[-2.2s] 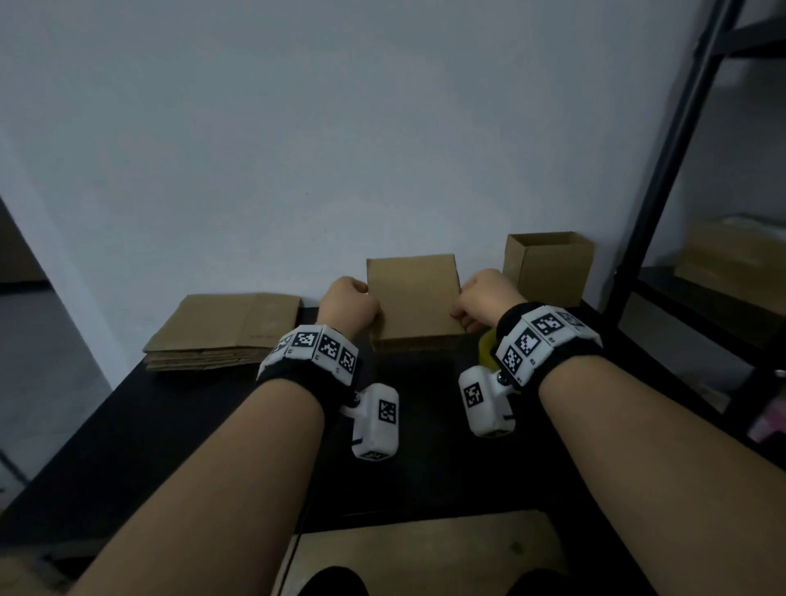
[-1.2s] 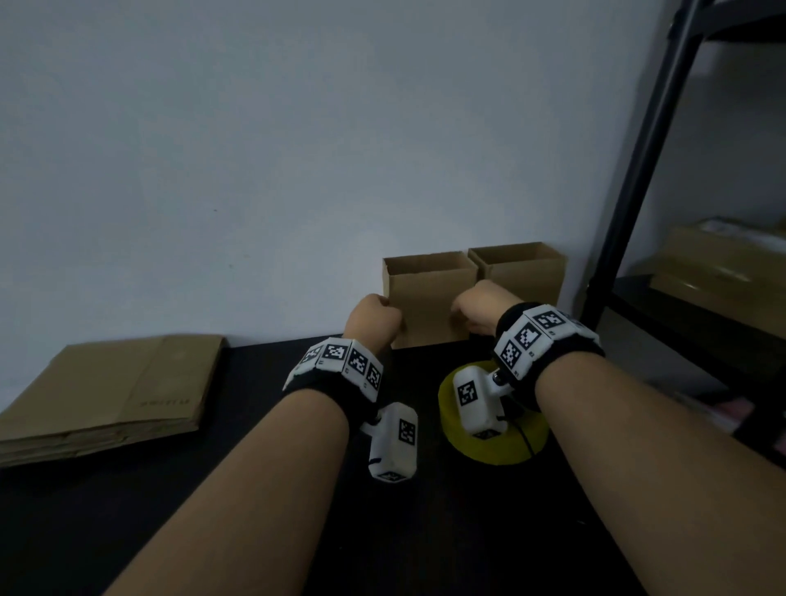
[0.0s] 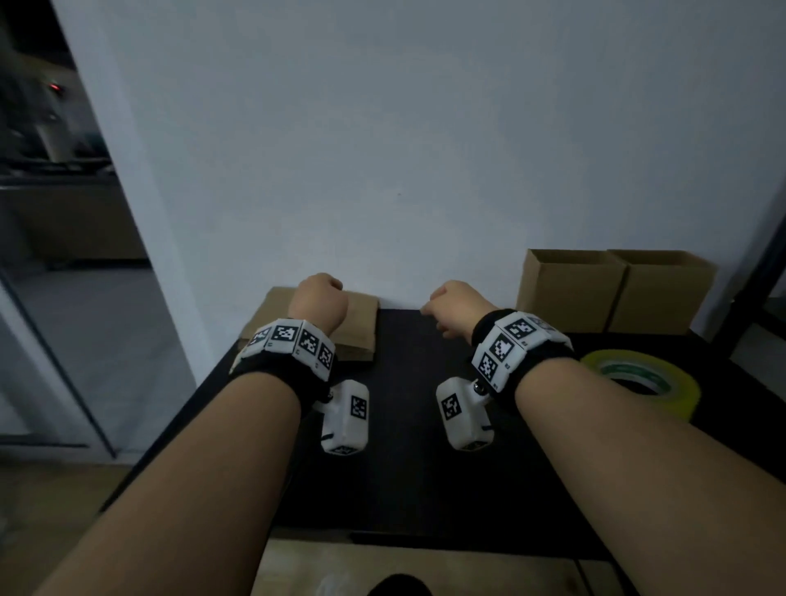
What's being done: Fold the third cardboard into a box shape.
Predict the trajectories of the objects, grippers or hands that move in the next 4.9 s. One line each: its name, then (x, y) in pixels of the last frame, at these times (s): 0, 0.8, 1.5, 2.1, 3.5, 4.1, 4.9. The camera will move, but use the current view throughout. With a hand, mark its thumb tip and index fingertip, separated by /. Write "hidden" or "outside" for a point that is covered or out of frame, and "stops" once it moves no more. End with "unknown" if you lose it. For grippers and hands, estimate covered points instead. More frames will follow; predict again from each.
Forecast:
foldable brown cardboard box: (325, 322) (314, 316) (388, 287) (472, 330) (487, 343) stops
left hand: (327, 297)/(337, 289) (257, 336)/(256, 339) (343, 322)/(333, 311) (436, 295)/(406, 293) (443, 290)/(457, 265) (442, 289)/(455, 265) (454, 276)/(435, 295)
right hand: (424, 310)/(428, 311) (370, 337)/(369, 346) (434, 318)/(446, 300) (524, 297)/(547, 287) (548, 283)/(523, 299) (527, 292)/(520, 291) (532, 315)/(522, 296)

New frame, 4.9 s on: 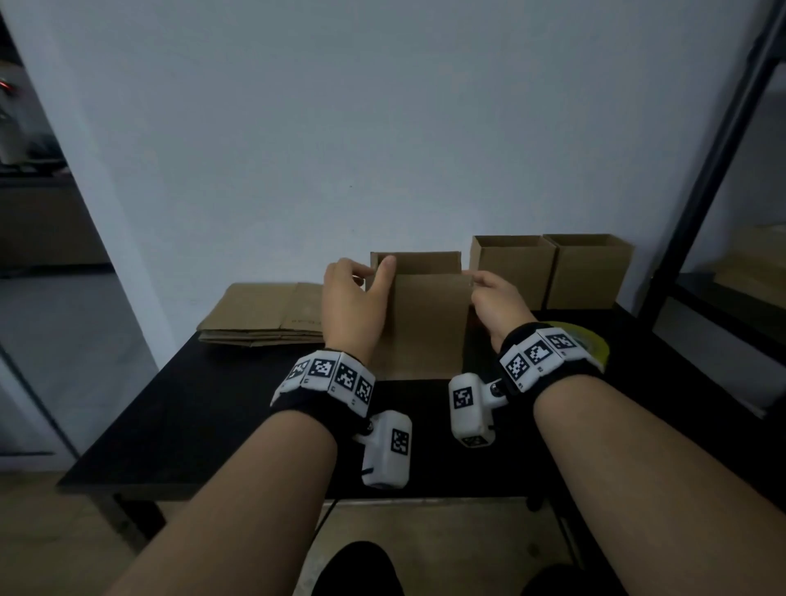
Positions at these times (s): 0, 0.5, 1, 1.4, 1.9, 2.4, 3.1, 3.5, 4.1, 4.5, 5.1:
foldable brown cardboard box: (419, 317) (418, 317) (419, 319) (418, 322) (421, 327) (422, 326) (422, 327) (432, 324) (437, 328) (437, 329) (441, 322)
left hand: (388, 255)/(374, 274) (389, 260)/(381, 295) (393, 260)/(388, 281) (391, 280)/(386, 277) (397, 270)/(394, 270) (392, 281)/(398, 270) (405, 278)/(402, 273) (422, 283)/(406, 275) (431, 315)/(427, 325) (423, 296)/(419, 289) (421, 267)/(423, 258)
right hand: (462, 290)/(455, 274) (460, 292)/(449, 278) (478, 258)/(456, 274) (453, 288)/(456, 279) (452, 293)/(439, 272) (449, 285)/(438, 272) (441, 280)/(435, 280) (465, 290)/(462, 298) (449, 283)/(442, 289) (451, 280)/(443, 288) (513, 303)/(502, 290)

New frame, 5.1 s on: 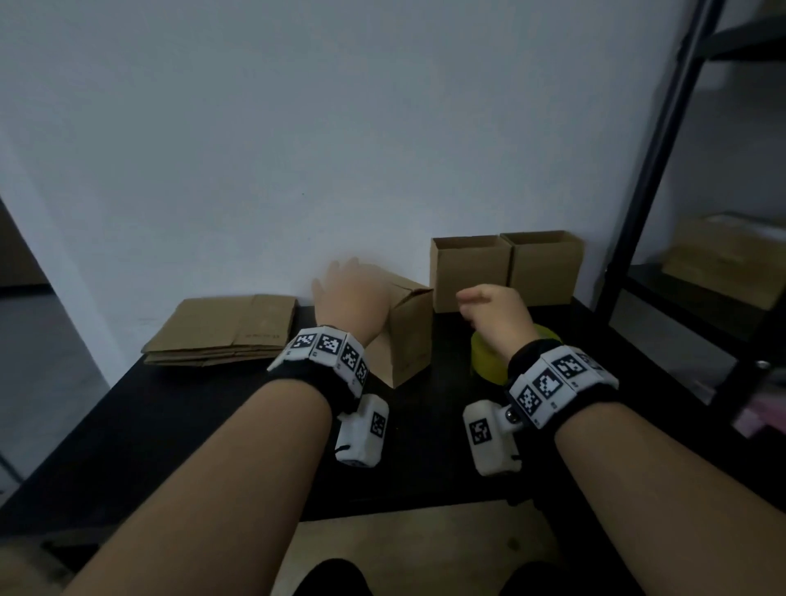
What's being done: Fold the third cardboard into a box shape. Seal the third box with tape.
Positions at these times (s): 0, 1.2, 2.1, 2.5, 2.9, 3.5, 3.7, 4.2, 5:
foldable brown cardboard box: (395, 329) (403, 337) (362, 294) (362, 294) (362, 294) (362, 294) (362, 294) (391, 323) (394, 329)
yellow tape roll: (506, 354) (507, 340) (514, 332) (520, 364) (527, 367) (508, 354) (491, 337) (478, 329) (468, 339)
left hand: (372, 274)/(376, 264) (430, 264)/(432, 254) (458, 262)/(459, 270) (456, 258)/(459, 271) (466, 259)/(464, 274) (452, 250)/(453, 257) (412, 235)/(418, 216) (367, 277)/(392, 271) (380, 284)/(388, 280)
right hand: (465, 306)/(455, 293) (505, 338)/(503, 316) (488, 293)/(488, 286) (484, 291)/(486, 296) (488, 289)/(481, 292) (484, 283)/(473, 286) (471, 266)/(460, 275) (460, 272)/(452, 283) (451, 282)/(444, 294)

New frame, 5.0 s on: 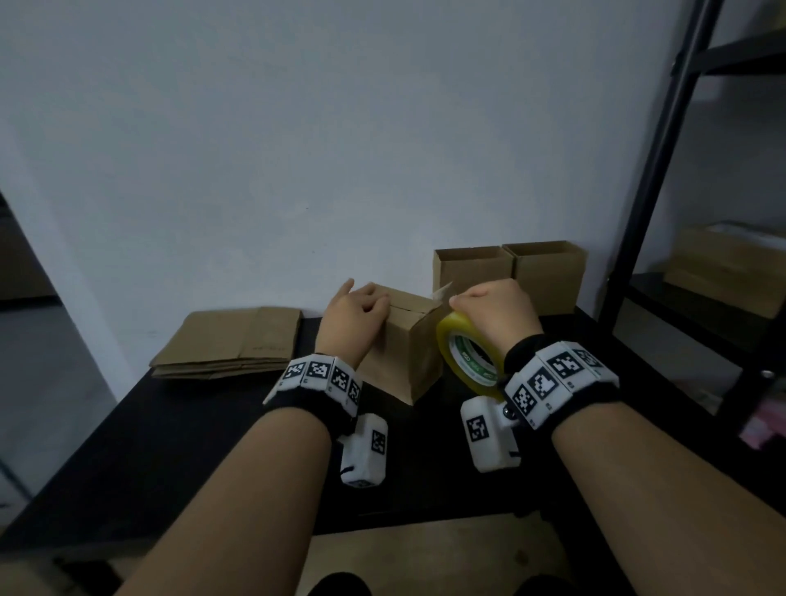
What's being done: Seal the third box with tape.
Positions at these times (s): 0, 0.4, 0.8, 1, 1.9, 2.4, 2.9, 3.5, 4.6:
foldable brown cardboard box: (399, 343) (404, 344) (404, 344) (403, 344) (382, 344) (377, 340) stops
yellow tape roll: (473, 355) (473, 355) (480, 347) (491, 335) (415, 271) (411, 270) (410, 270) (408, 271) (391, 261)
left hand: (384, 297)/(392, 293) (390, 299)/(397, 306) (388, 296)/(392, 289) (388, 293)/(389, 281) (368, 293)/(373, 293) (345, 233)/(338, 241) (363, 213)/(361, 219) (358, 207)/(359, 219) (342, 270)/(346, 279)
right hand: (454, 295)/(448, 307) (451, 296)/(446, 306) (460, 288)/(457, 300) (472, 270)/(466, 282) (388, 212)/(400, 220) (390, 206)/(392, 214) (386, 220)/(398, 225) (377, 222)/(397, 227) (390, 201)/(393, 226)

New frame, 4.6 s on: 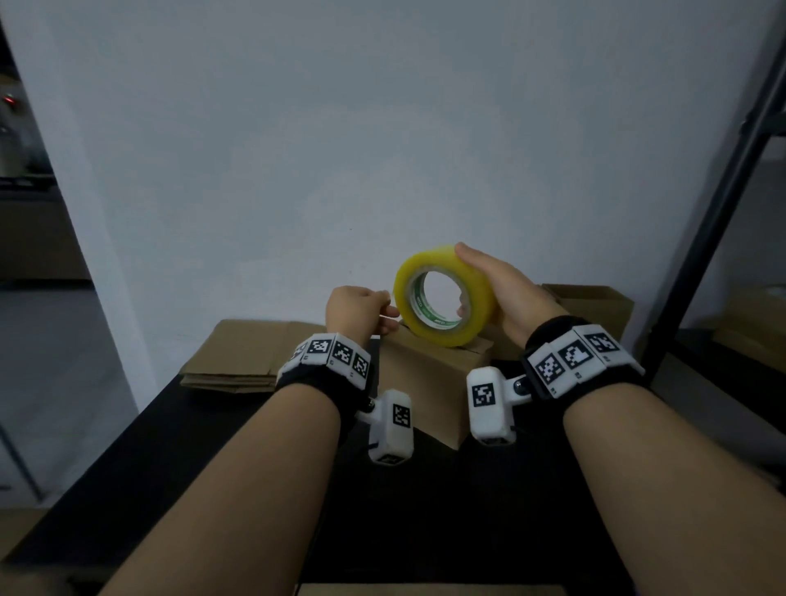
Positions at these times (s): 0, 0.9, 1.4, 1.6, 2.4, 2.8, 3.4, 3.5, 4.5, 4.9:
foldable brown cardboard box: (430, 381) (430, 381) (431, 387) (428, 385) (428, 388) (433, 396) (453, 398) (455, 399) (471, 405) (488, 411)
yellow tape roll: (442, 297) (454, 302) (446, 300) (443, 301) (443, 302) (444, 300) (485, 313) (486, 317) (519, 327) (568, 379)
left hand: (385, 299)/(390, 309) (381, 312)/(384, 321) (401, 332)/(397, 338) (400, 333)/(399, 339) (385, 336)/(401, 326) (406, 336)/(417, 346) (414, 335)/(415, 342) (416, 335)/(417, 338) (414, 335)/(432, 326) (425, 345)/(427, 340)
right hand: (452, 240)/(445, 261) (447, 235)/(464, 260) (449, 234)/(468, 263) (439, 235)/(458, 264) (438, 239)/(457, 267) (446, 228)/(454, 271) (465, 248)/(482, 270) (467, 251)/(483, 268) (512, 252)/(520, 287) (550, 307)/(562, 337)

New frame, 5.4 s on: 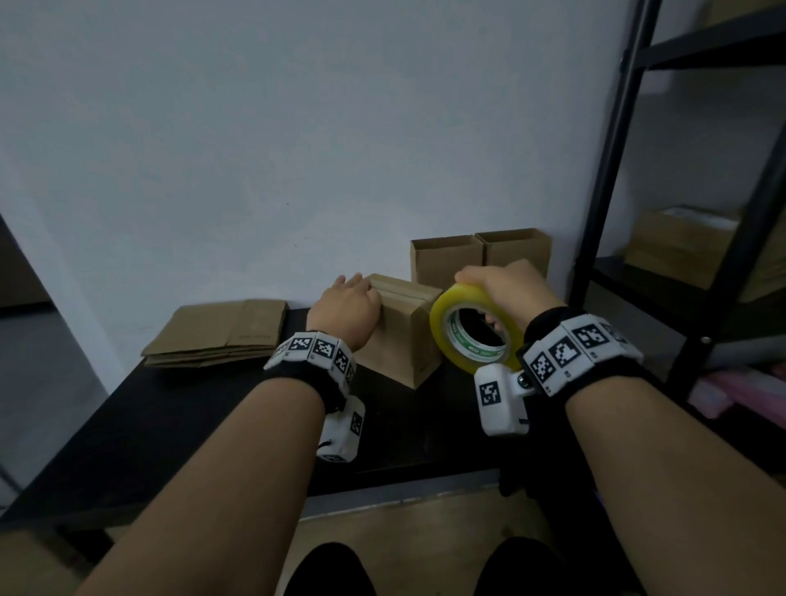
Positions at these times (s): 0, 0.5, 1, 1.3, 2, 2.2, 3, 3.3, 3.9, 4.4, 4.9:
foldable brown cardboard box: (399, 332) (397, 332) (391, 332) (377, 334) (373, 335) (373, 334) (370, 334) (370, 332) (323, 325) (322, 324) (319, 311)
yellow tape roll: (475, 328) (465, 331) (462, 330) (442, 319) (446, 331) (442, 331) (439, 326) stops
black-handled scissors: hidden hidden hidden hidden hidden hidden hidden hidden (505, 337) (508, 341) (489, 308)
left hand: (362, 304)/(366, 295) (397, 288)/(394, 297) (411, 292)/(417, 301) (395, 277)/(384, 286) (379, 286)/(370, 283) (387, 282)/(367, 279) (389, 297)/(362, 287) (389, 298)/(364, 287) (392, 297)/(389, 294) (391, 295)/(390, 289) (391, 278)/(393, 282)
right hand: (457, 275)/(469, 298) (449, 279)/(459, 302) (449, 277)/(457, 303) (419, 263)/(433, 286) (414, 289)/(433, 315) (406, 294)/(437, 315) (445, 272)/(455, 296) (441, 278)/(449, 294) (510, 335)/(521, 345) (507, 361)/(534, 352) (490, 319)/(504, 326)

